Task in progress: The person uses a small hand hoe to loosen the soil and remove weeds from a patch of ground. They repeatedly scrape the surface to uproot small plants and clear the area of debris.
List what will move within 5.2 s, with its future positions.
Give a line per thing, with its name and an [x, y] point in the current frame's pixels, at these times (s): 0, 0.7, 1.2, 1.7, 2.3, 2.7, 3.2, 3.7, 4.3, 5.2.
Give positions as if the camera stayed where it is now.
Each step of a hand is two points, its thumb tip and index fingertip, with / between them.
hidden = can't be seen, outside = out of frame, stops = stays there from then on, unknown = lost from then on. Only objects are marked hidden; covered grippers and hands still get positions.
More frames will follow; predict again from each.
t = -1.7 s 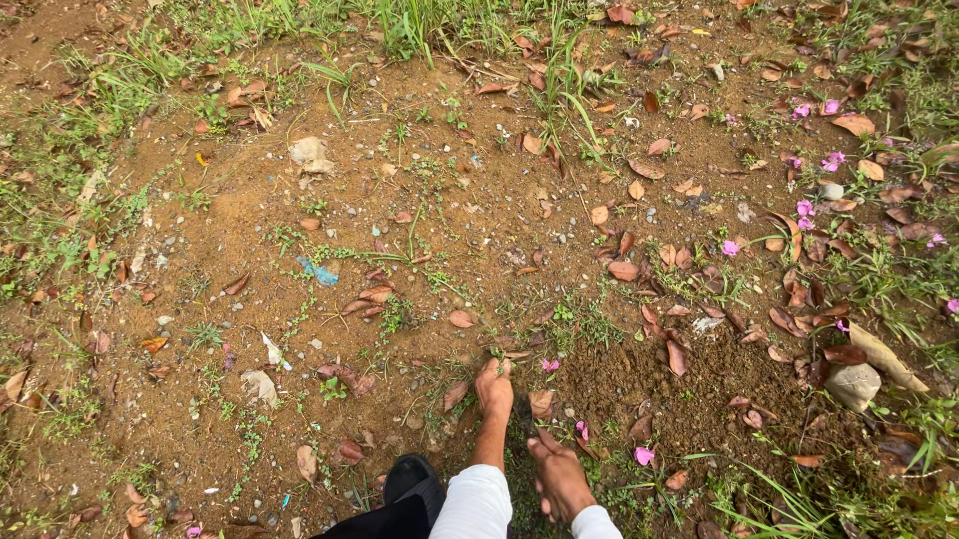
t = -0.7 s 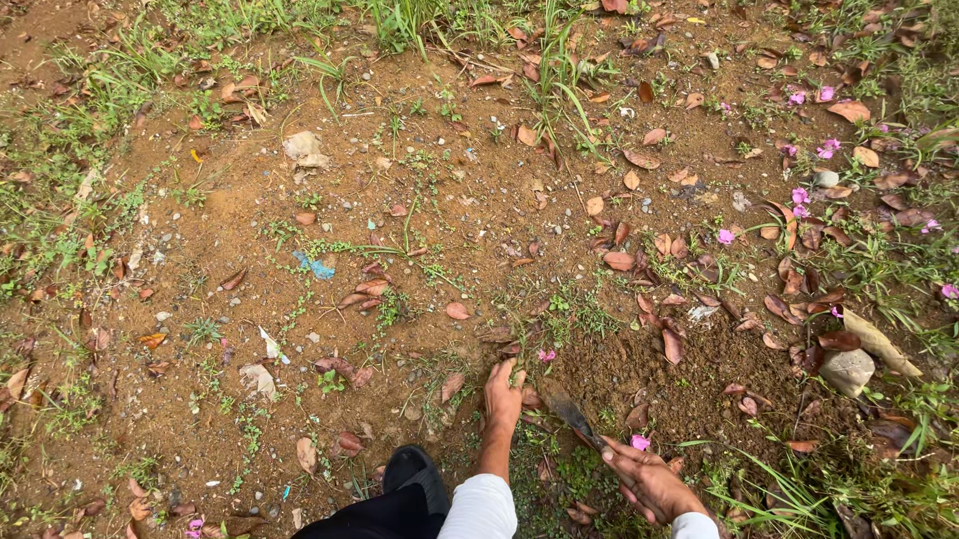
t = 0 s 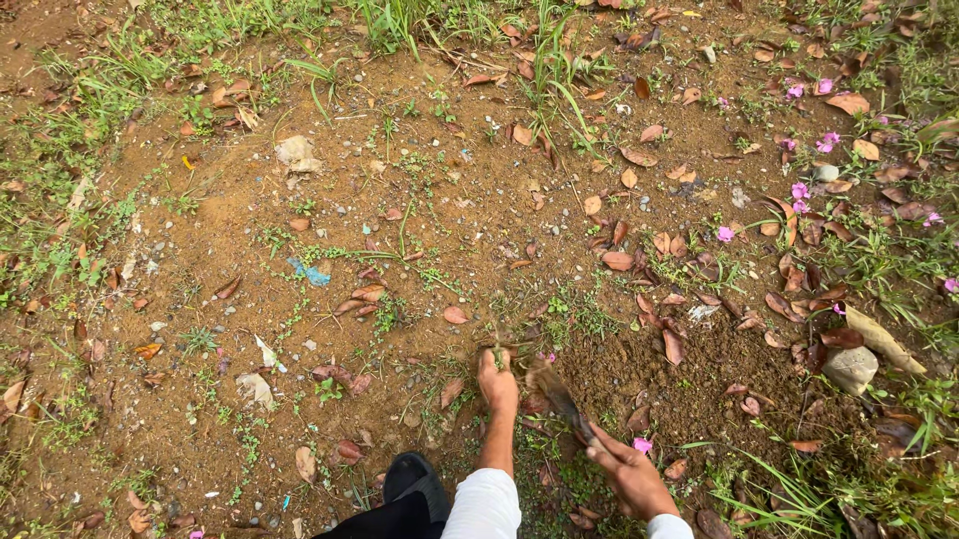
small hand hoe with wooden handle: [577, 422] [548, 422] [558, 416] [599, 417] [627, 408] [638, 417] [684, 410] [735, 430] [741, 437] [732, 424]
large pink flower: [641, 445] [641, 445] [641, 445] [641, 445] [641, 445] [641, 445] [641, 445] [641, 445] [749, 472] [941, 521]
clump of uprooted weeds and dry leaves: hidden hidden hidden hidden [559, 342] [543, 389] [574, 396] [606, 404] [659, 443] [911, 494]
left hand: [505, 356]/[496, 350] [517, 376]/[526, 348] [506, 350]/[517, 332] [518, 342]/[512, 333] [546, 382]/[546, 365] [529, 418]/[553, 397] [494, 356]/[506, 325] [600, 395]/[618, 378] [641, 447]/[664, 430] [820, 422]/[825, 392]
right hand: [597, 452]/[595, 432] [550, 438]/[553, 425] [562, 435]/[564, 420] [614, 430]/[615, 420] [634, 425]/[640, 412] [641, 433]/[649, 419] [692, 432]/[694, 427] [744, 440]/[748, 432] [733, 466]/[746, 459] [712, 469]/[735, 457]

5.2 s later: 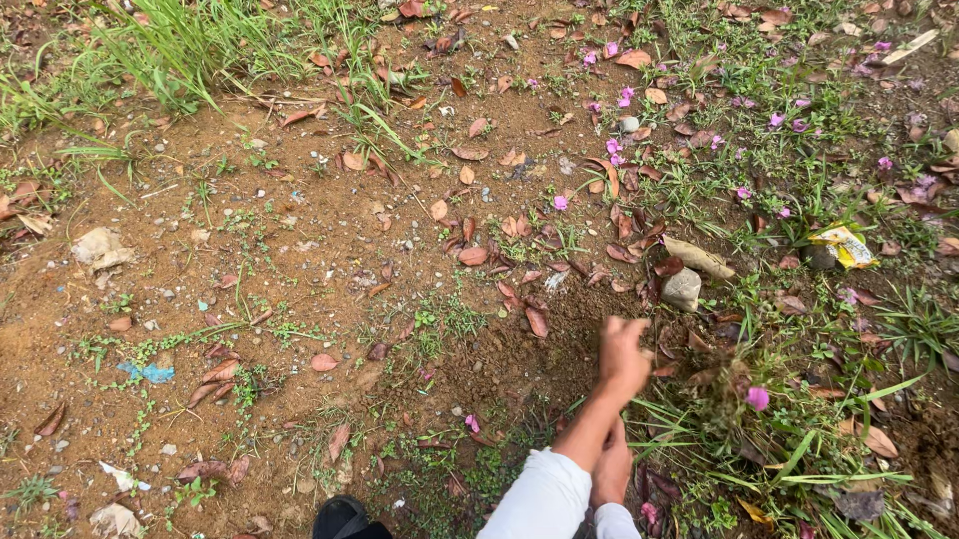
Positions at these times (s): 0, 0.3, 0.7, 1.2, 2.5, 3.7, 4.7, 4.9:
small hand hoe with wooden handle: [593, 375] [591, 372] [589, 352] [658, 352] [630, 339] [578, 361] [579, 369] [574, 368]
left hand: [651, 350]/[649, 322] [542, 333]/[545, 300] [546, 328]/[546, 307] [628, 358]/[635, 327] [582, 385]/[598, 378] [504, 436]/[512, 429] [526, 404]/[525, 383] [513, 410]/[521, 387]
right hand: [588, 422]/[606, 402] [581, 409]/[601, 390] [580, 390]/[598, 371] [639, 387]/[662, 374] [617, 375]/[639, 358] [576, 399]/[592, 378] [578, 407]/[589, 388] [575, 406]/[588, 386]

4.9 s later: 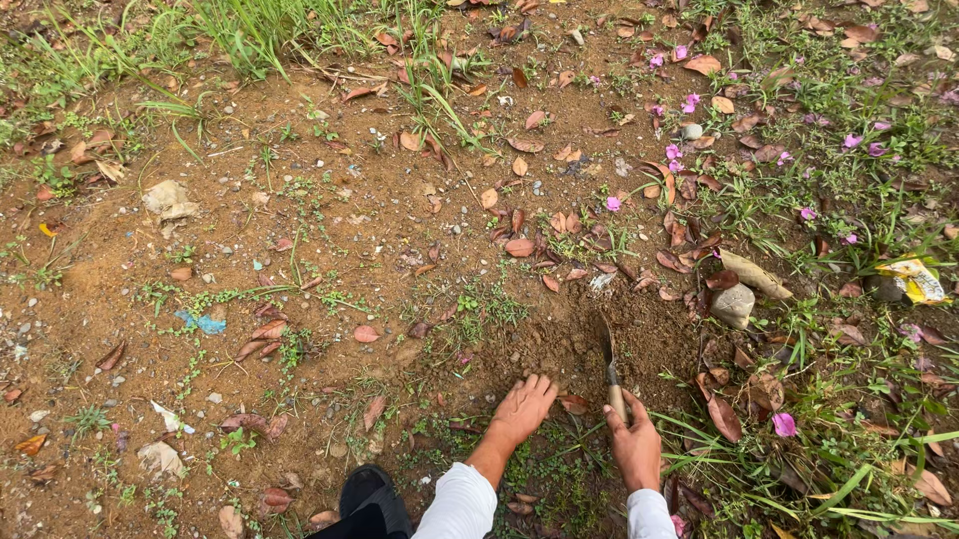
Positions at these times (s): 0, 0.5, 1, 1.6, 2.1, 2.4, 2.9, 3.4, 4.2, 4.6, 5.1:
small hand hoe with wooden handle: [611, 371] [617, 375] [612, 384] [613, 379] [616, 377] [624, 384] [638, 382] [579, 382] [535, 381] [504, 391] [482, 383]
left hand: [543, 406]/[554, 385] [555, 402]/[548, 401] [563, 381]/[563, 385] [761, 398]/[762, 400] [756, 396]/[751, 399] [605, 359]/[609, 350] [556, 391]/[566, 385] [516, 377]/[518, 371] [463, 363]/[462, 360] [464, 362]/[453, 338] [470, 341]/[459, 322]
right hand: [609, 410]/[623, 392] [615, 413]/[628, 396] [608, 424]/[623, 404] [606, 427]/[621, 410] [608, 425]/[622, 408] [613, 420]/[629, 404] [625, 416]/[642, 401] [582, 417]/[589, 400] [539, 412]/[550, 397] [521, 411]/[516, 403] [494, 395]/[488, 395]

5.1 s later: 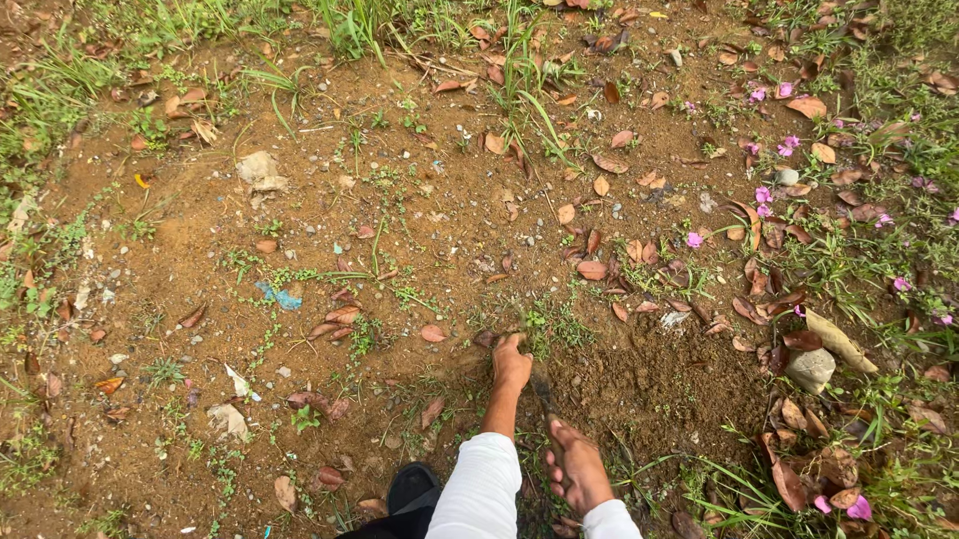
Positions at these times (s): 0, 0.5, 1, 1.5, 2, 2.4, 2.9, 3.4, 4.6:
small hand hoe with wooden handle: [547, 409] [546, 410] [544, 410] [541, 401] [551, 390] [576, 398] [556, 407] [549, 400] [554, 385]
left hand: [531, 357]/[522, 335] [532, 350]/[536, 336] [524, 358]/[531, 343] [523, 352]/[526, 328] [527, 335]/[526, 327] [528, 321]/[521, 315] [542, 343]/[536, 329] [543, 351]/[560, 326] [541, 337]/[541, 309]
right hand: [560, 426]/[550, 422] [552, 436]/[550, 428] [550, 432]/[561, 416] [548, 425]/[542, 417] [557, 431]/[567, 403] [573, 434]/[589, 423] [561, 436]/[556, 424] [555, 422]/[545, 418] [554, 402]/[564, 392]

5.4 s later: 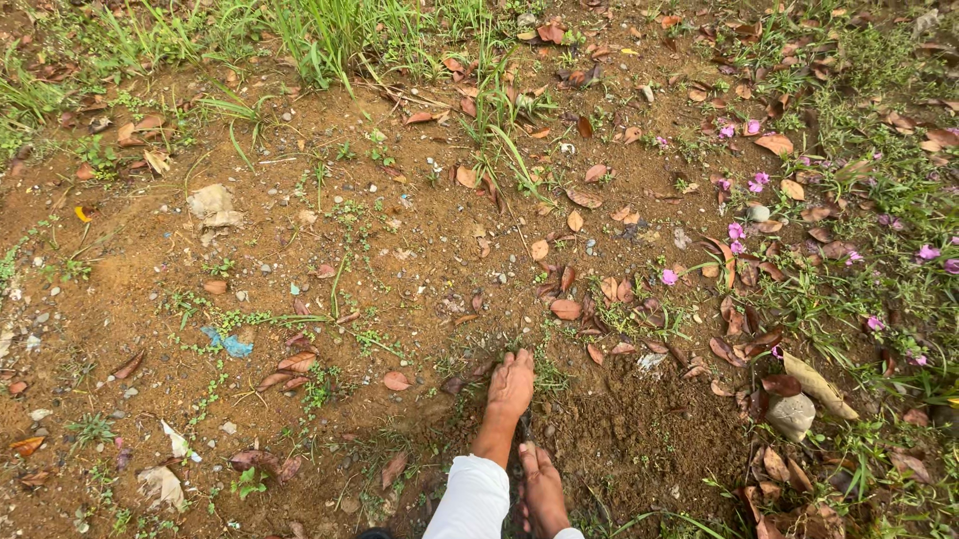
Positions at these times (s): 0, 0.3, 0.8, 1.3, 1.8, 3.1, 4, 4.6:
small hand hoe with wooden handle: [526, 431] [537, 428] [550, 468] [586, 448] [600, 459] [550, 459] [559, 454] [585, 461]
left hand: [533, 373]/[525, 356] [534, 373]/[523, 357] [534, 387]/[518, 390] [533, 388]/[511, 368] [539, 382]/[511, 366] [547, 383]/[549, 374] [547, 382]/[536, 364] [541, 386]/[539, 380]
right hand: [523, 448]/[521, 448] [537, 450]/[548, 440] [545, 502]/[573, 497] [582, 480]/[586, 483] [595, 489]/[595, 485] [547, 478]/[562, 471] [558, 475]/[575, 477] [576, 490]/[581, 496]

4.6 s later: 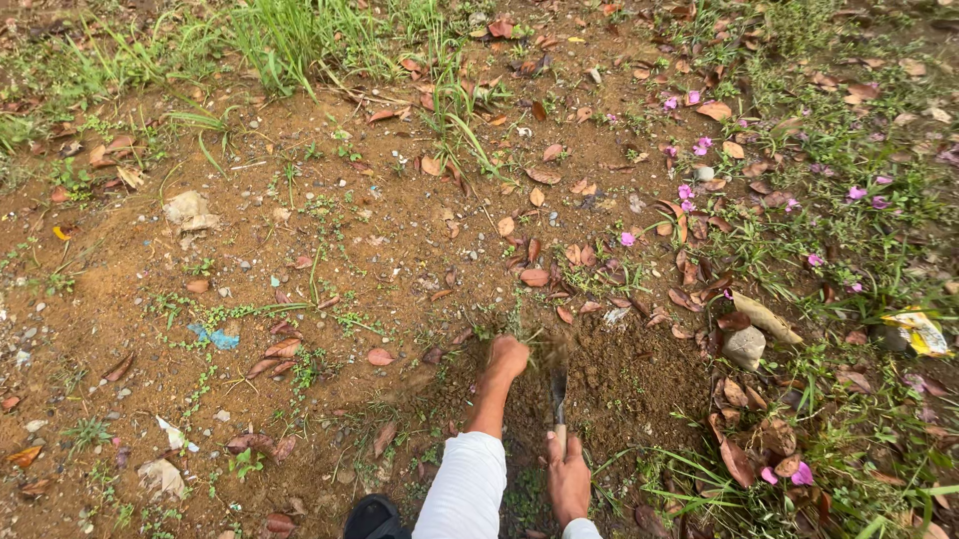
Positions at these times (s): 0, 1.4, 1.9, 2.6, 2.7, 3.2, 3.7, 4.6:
small hand hoe with wooden handle: [559, 410] [520, 419] [503, 423] [517, 405] [517, 403] [511, 383] [513, 391] [527, 380]
left hand: [516, 351]/[514, 348] [535, 378]/[503, 337] [493, 353]/[489, 354] [509, 348]/[512, 320] [508, 341]/[518, 321] [508, 326]/[510, 324] [501, 322]/[510, 315] [513, 326]/[519, 309]
right hand: [553, 436]/[560, 444] [522, 443]/[515, 452] [505, 448]/[496, 464] [521, 423]/[515, 443] [520, 422]/[512, 438] [516, 395]/[499, 404] [515, 409]/[501, 422] [537, 389]/[517, 399]

